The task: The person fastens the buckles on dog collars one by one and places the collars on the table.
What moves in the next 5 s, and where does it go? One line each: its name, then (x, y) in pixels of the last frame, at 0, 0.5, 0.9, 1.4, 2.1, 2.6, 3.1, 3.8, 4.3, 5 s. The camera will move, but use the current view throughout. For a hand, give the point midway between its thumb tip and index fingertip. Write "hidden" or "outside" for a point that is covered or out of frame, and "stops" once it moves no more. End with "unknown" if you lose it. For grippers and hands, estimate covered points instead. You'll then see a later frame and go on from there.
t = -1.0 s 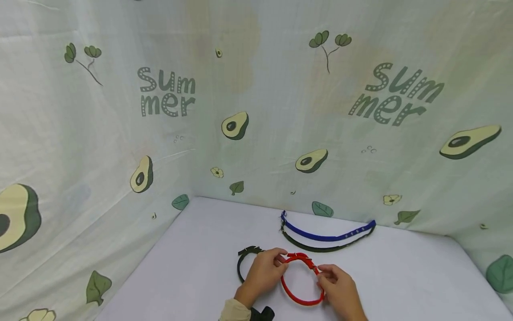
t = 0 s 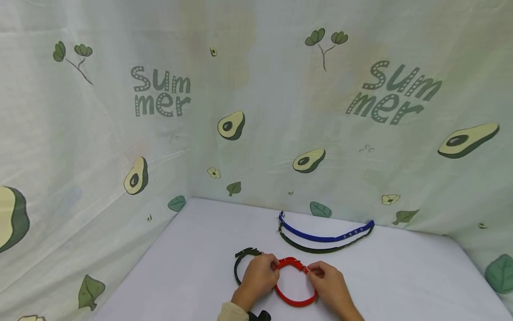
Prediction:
dark green dog collar: (323, 251) (323, 251) (323, 251) (323, 251) (323, 251) (323, 251) (323, 252) (324, 252) (326, 252) (321, 261)
left hand: (280, 274) (281, 276) (282, 273) (287, 263) (301, 263) (299, 249) (301, 249) (294, 247) stops
right hand: (311, 276) (310, 278) (310, 278) (325, 274) (355, 249) (356, 249) (352, 248) (352, 252) stops

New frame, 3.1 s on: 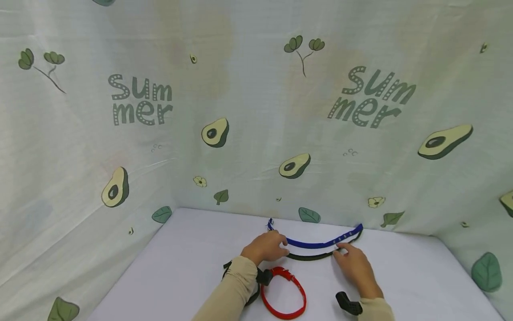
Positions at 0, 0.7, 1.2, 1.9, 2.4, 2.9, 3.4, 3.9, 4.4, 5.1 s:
dark green dog collar: (311, 258) (312, 258) (314, 258) (309, 267) (303, 270) (299, 264) (298, 260) (300, 263) (296, 265) (294, 267)
left hand: (289, 256) (282, 254) (281, 252) (284, 251) (284, 257) (273, 243) (268, 240) (276, 241) (272, 239) (269, 238)
right hand: (340, 252) (341, 256) (343, 260) (343, 256) (342, 248) (337, 249) (334, 249) (333, 248) (326, 247) (325, 251)

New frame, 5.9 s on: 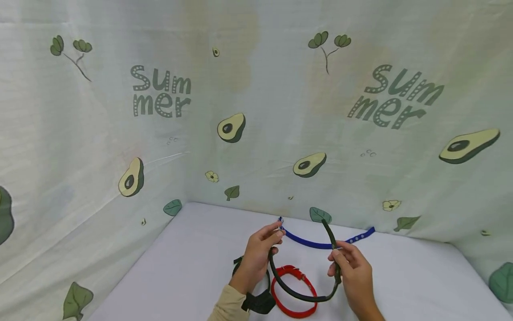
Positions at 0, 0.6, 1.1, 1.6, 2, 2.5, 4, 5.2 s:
left hand: (283, 230) (286, 233) (294, 237) (296, 238) (298, 239) (307, 248) (301, 234) (319, 256)
right hand: (338, 249) (333, 249) (323, 257) (319, 258) (318, 259) (316, 258) (318, 259) (329, 249)

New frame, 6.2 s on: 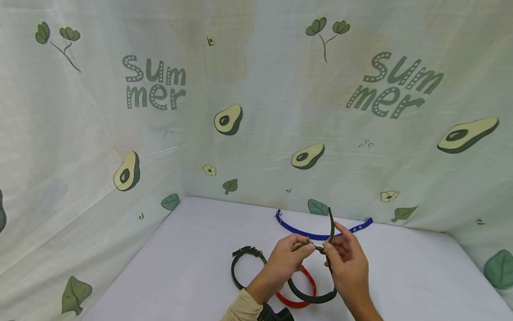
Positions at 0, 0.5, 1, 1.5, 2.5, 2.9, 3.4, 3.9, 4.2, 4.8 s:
left hand: (316, 248) (318, 252) (314, 248) (313, 246) (315, 245) (312, 241) (309, 238) (303, 231) (316, 244) (323, 248)
right hand: (334, 235) (335, 237) (335, 234) (330, 241) (322, 245) (322, 242) (320, 247) (322, 246) (324, 244) (327, 240)

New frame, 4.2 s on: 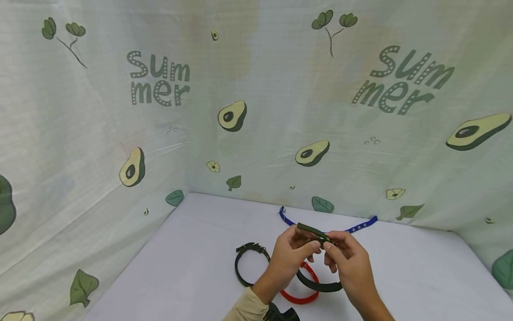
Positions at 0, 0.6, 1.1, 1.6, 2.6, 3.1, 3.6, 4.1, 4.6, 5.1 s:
dark green dog collar: (319, 263) (320, 262) (319, 265) (318, 265) (318, 257) (313, 254) (313, 259) stops
right hand: (329, 242) (331, 238) (331, 239) (327, 239) (336, 240) (334, 243) (334, 244) (337, 244) stops

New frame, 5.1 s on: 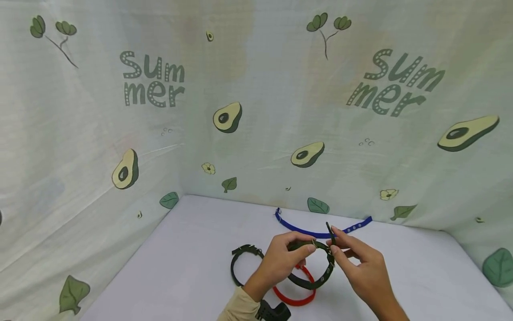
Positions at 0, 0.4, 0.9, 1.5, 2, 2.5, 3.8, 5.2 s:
dark green dog collar: (310, 264) (310, 265) (309, 264) (308, 263) (309, 265) (308, 266) (308, 266) (321, 279)
right hand: (335, 242) (335, 240) (335, 242) (335, 243) (337, 246) (334, 248) (327, 252) (335, 262)

